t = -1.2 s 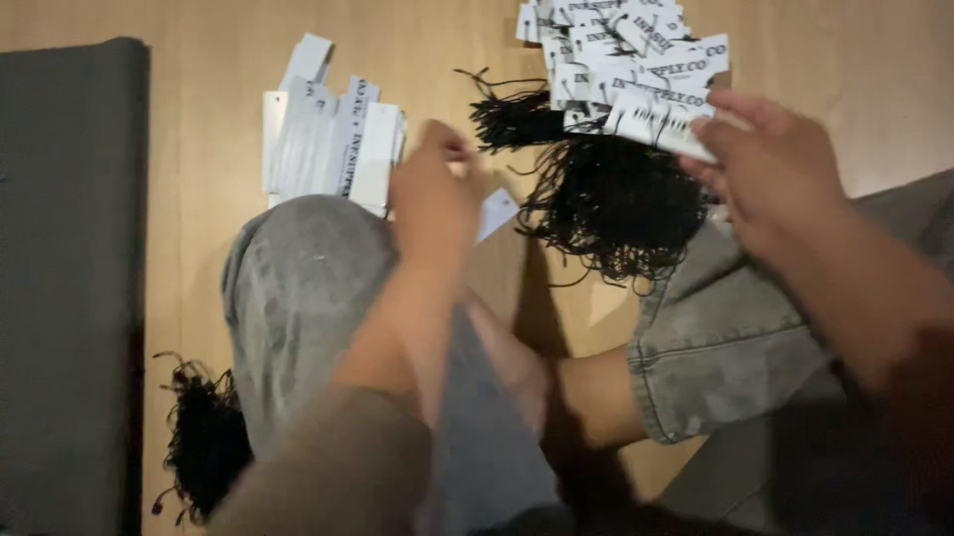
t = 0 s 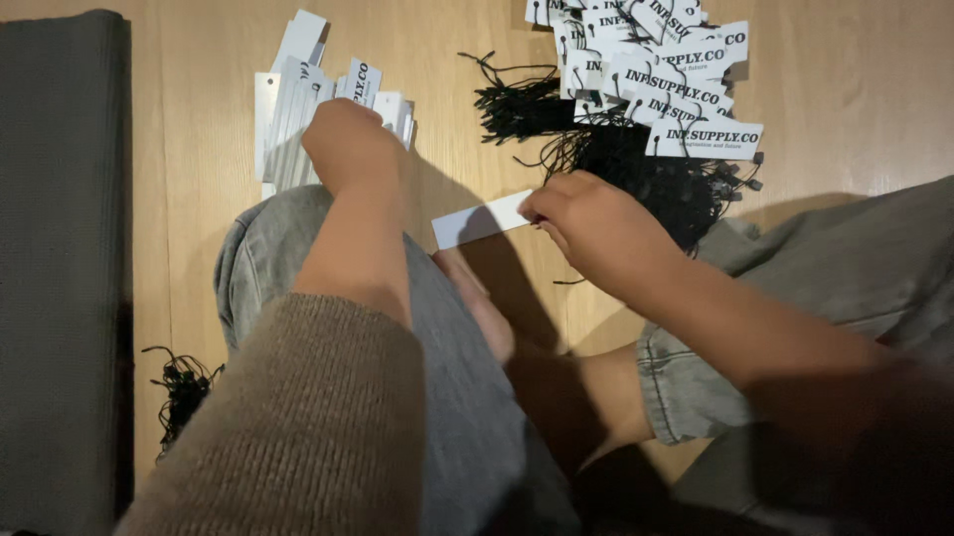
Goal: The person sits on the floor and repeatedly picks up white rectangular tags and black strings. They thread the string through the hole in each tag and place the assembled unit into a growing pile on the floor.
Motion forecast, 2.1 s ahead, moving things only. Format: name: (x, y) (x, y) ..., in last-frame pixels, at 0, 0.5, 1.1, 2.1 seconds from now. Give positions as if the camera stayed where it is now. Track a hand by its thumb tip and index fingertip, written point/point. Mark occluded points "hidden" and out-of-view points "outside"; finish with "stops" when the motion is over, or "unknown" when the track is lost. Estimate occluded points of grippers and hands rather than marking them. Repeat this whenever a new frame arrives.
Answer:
white rectangular tag: hidden hidden (369, 118) (564, 202)
black string: hidden hidden (561, 164) (588, 235)
left hand: (361, 147)/(376, 128) (394, 143)/(371, 137) (380, 113)/(375, 114) (588, 209)/(578, 201)
right hand: (553, 224)/(529, 216) (552, 203)/(545, 198) (569, 170)/(571, 153) (598, 205)/(584, 203)

